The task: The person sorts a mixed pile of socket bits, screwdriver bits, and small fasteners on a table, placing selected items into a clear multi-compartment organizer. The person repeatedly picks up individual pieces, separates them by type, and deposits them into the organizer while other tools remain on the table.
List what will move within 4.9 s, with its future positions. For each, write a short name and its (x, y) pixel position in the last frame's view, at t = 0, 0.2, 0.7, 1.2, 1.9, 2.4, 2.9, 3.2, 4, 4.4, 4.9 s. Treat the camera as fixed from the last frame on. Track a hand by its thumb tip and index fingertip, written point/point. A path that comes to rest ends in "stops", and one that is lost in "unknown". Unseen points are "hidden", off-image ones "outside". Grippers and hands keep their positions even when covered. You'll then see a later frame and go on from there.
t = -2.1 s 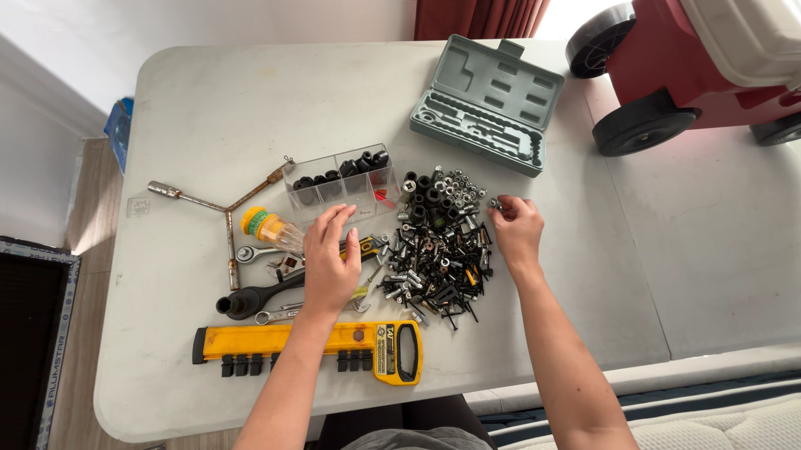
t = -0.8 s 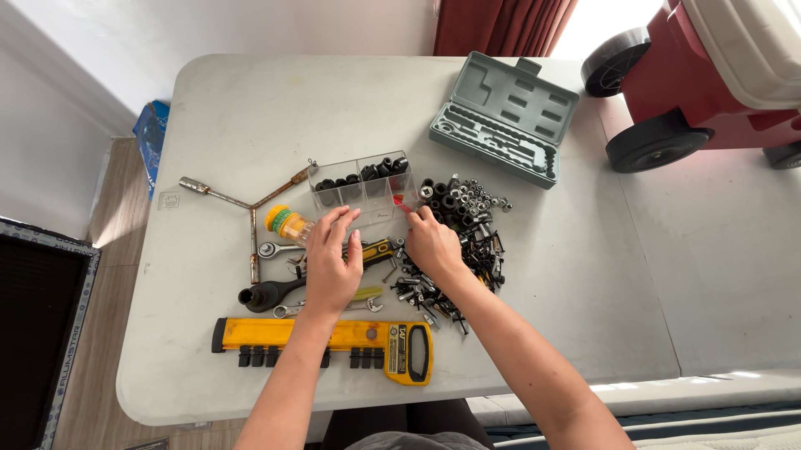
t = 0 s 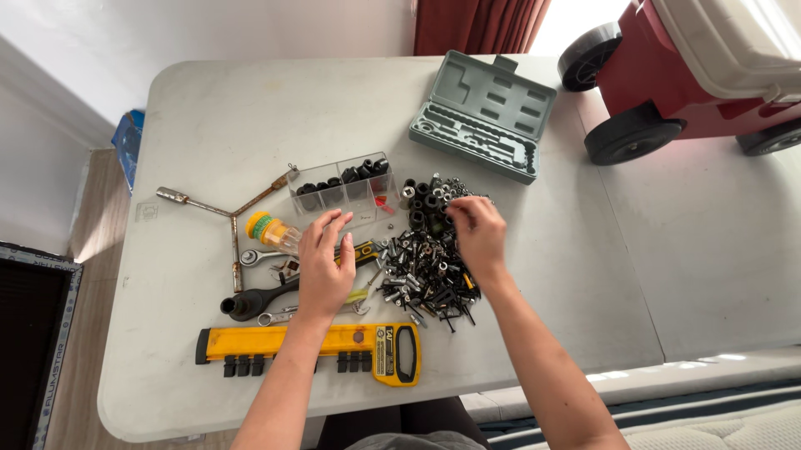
small steel nut: hidden hidden hidden hidden hidden (470, 218) (500, 221) stops
silver screwdriver bit: hidden hidden hidden hidden hidden hidden hidden hidden (374, 246) (363, 206) (367, 209)
left hand: (348, 237)/(349, 217) (352, 236)/(353, 216) (355, 235)/(355, 215) (350, 237)/(351, 217) (347, 244)/(350, 225) (352, 244)/(355, 225) (351, 242)/(354, 224) (333, 244)/(334, 226) (306, 258)/(306, 241) (308, 257)/(308, 239) (312, 256)/(313, 239)
right hand: (451, 209)/(453, 202) (482, 207)/(484, 204) (472, 215)/(475, 208) (392, 254)/(388, 242) (381, 262)/(384, 254) (474, 217)/(476, 212) (499, 222)/(511, 205) (422, 241)/(430, 219) (381, 256)/(377, 243) (371, 207)/(365, 198) (370, 213)/(367, 203)

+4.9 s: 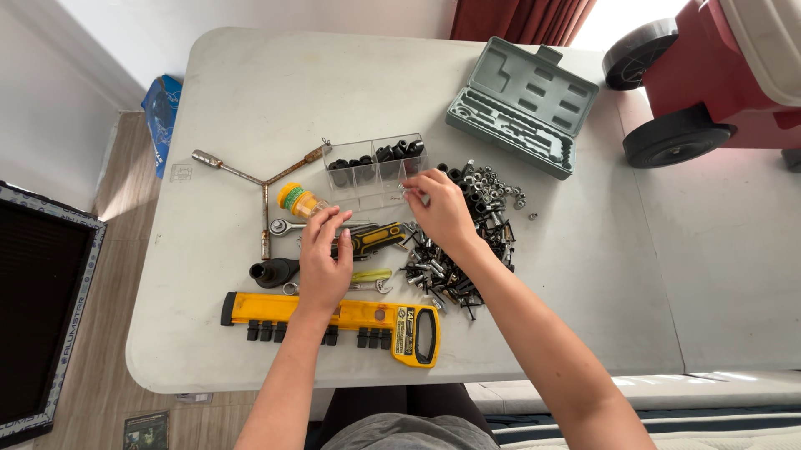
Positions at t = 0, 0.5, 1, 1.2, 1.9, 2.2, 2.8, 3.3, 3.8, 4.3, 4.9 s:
silver screwdriver bit: (407, 190) (389, 189) stops
silver screwdriver bit: hidden hidden (409, 271) (403, 271) (393, 184) (391, 195) stops
right hand: (406, 195)/(404, 185) (413, 291)/(402, 282) (422, 290)/(410, 280) (418, 285)/(409, 272) (400, 185)/(399, 175) (405, 195)/(406, 180) (431, 239)/(425, 230) (434, 243)/(429, 236) (442, 234)/(429, 225) (425, 248)/(426, 230) (431, 248)/(429, 228)

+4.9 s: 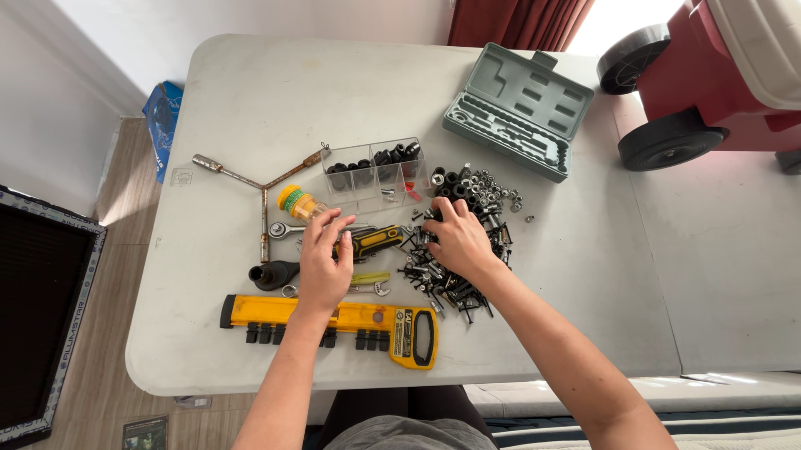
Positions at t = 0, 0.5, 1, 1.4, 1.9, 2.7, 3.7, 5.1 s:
silver socket bit: hidden (423, 232) (395, 183) (398, 194) (398, 194) (398, 194) (398, 194) hidden
short silver bit: hidden hidden hidden hidden (420, 233) (426, 233) (388, 193) hidden
left hand: (347, 234)/(352, 219) (344, 234)/(348, 218) (335, 232)/(339, 217) (335, 233)/(339, 217) (341, 234)/(345, 219) (344, 234)/(346, 220) (345, 235)/(350, 221) (515, 257)/(506, 242)
right hand: (429, 249)/(428, 229) (428, 247)/(430, 228) (400, 194)/(401, 176) (406, 196)/(413, 172) (420, 244)/(422, 232) (425, 237)/(426, 229) (435, 194)/(432, 183) (532, 265)/(527, 250)

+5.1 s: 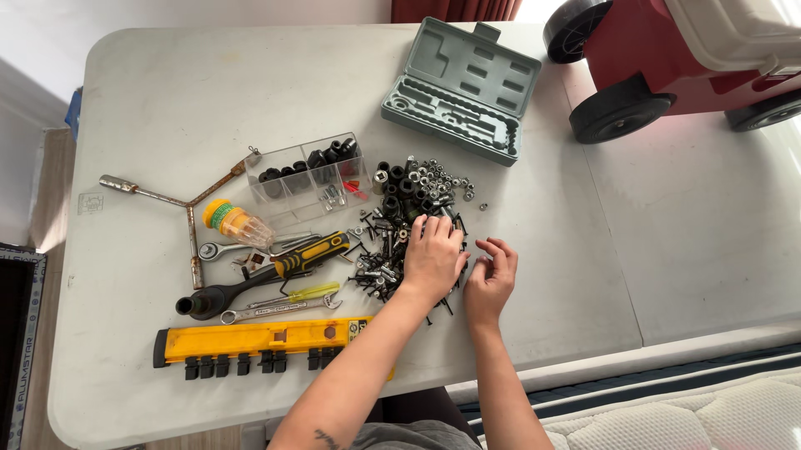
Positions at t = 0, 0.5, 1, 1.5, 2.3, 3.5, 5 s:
chrome bit: hidden (453, 253) (377, 224) (336, 198) hidden hidden hidden
chrome socket bit: hidden hidden hidden hidden hidden (378, 187) (331, 194)
left hand: (465, 254)/(455, 240) (457, 260)/(449, 252) (382, 230)/(371, 221) (334, 184)/(318, 176) (446, 220)/(451, 217) (380, 194)/(373, 186) (406, 270)/(401, 255)
right hand: (484, 260)/(477, 245) (483, 261)/(476, 247) (477, 261)/(472, 247) (477, 258)/(472, 247) (475, 256)/(472, 243) (471, 259)/(464, 250) (441, 243)/(454, 240)

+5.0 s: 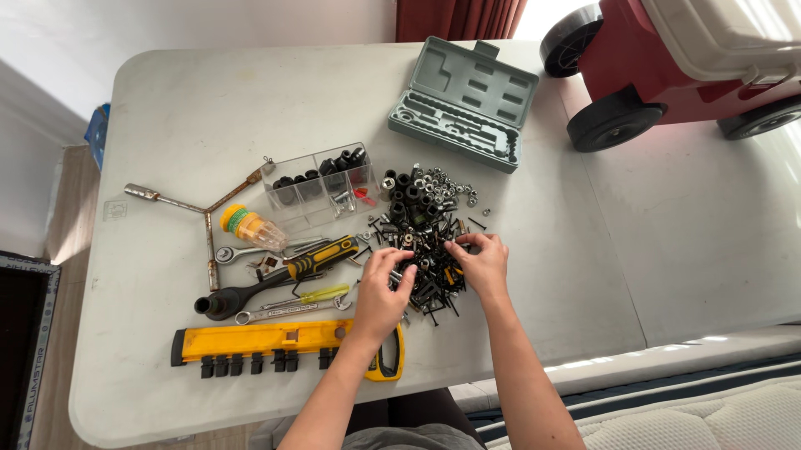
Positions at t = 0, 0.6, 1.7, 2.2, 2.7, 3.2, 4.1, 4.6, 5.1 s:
brass-coloured bit: hidden hidden hidden (463, 227) (418, 206) (335, 195) stops
left hand: (414, 268)/(410, 254) (440, 267)/(445, 257) (419, 276)/(409, 243) (407, 269)/(404, 246) (377, 261)/(370, 241) (347, 261)/(342, 244) (364, 265)/(359, 247) (383, 265)/(378, 248) (384, 265)/(379, 248)
right hand: (447, 245)/(460, 242) (452, 243)/(458, 242) (500, 231)/(499, 225) (458, 233)/(468, 231) (422, 214)/(428, 210) (342, 200)/(346, 189) (438, 198)/(431, 187) (444, 224)/(448, 213) (437, 233)/(438, 221)

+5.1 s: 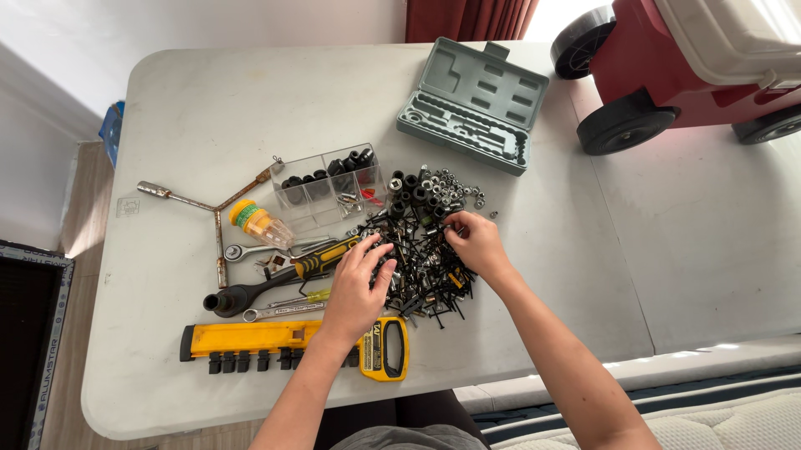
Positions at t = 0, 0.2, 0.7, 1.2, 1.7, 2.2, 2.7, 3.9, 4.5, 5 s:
thin silver screw: hidden hidden hidden (466, 214) (457, 218) (474, 234) stops
dark socket bit: hidden hidden hidden hidden hidden hidden (441, 276) (371, 185) (342, 166) hidden
left hand: (393, 263)/(389, 246) (392, 263)/(387, 246) (392, 264)/(389, 247) (385, 265)/(383, 245) (385, 265)/(382, 246) (386, 267)/(385, 247) (384, 271)/(383, 250) (353, 275)/(351, 254) (337, 274)/(333, 254) (337, 274)/(335, 253)
right hand: (446, 232)/(447, 220) (444, 229)/(445, 222) (465, 208)/(465, 203) (464, 218)/(469, 209) (471, 219)/(465, 223) (449, 257)/(447, 265) (432, 280)/(436, 278) (353, 198)/(364, 188) (350, 172)/(347, 163) (370, 202)/(358, 184)

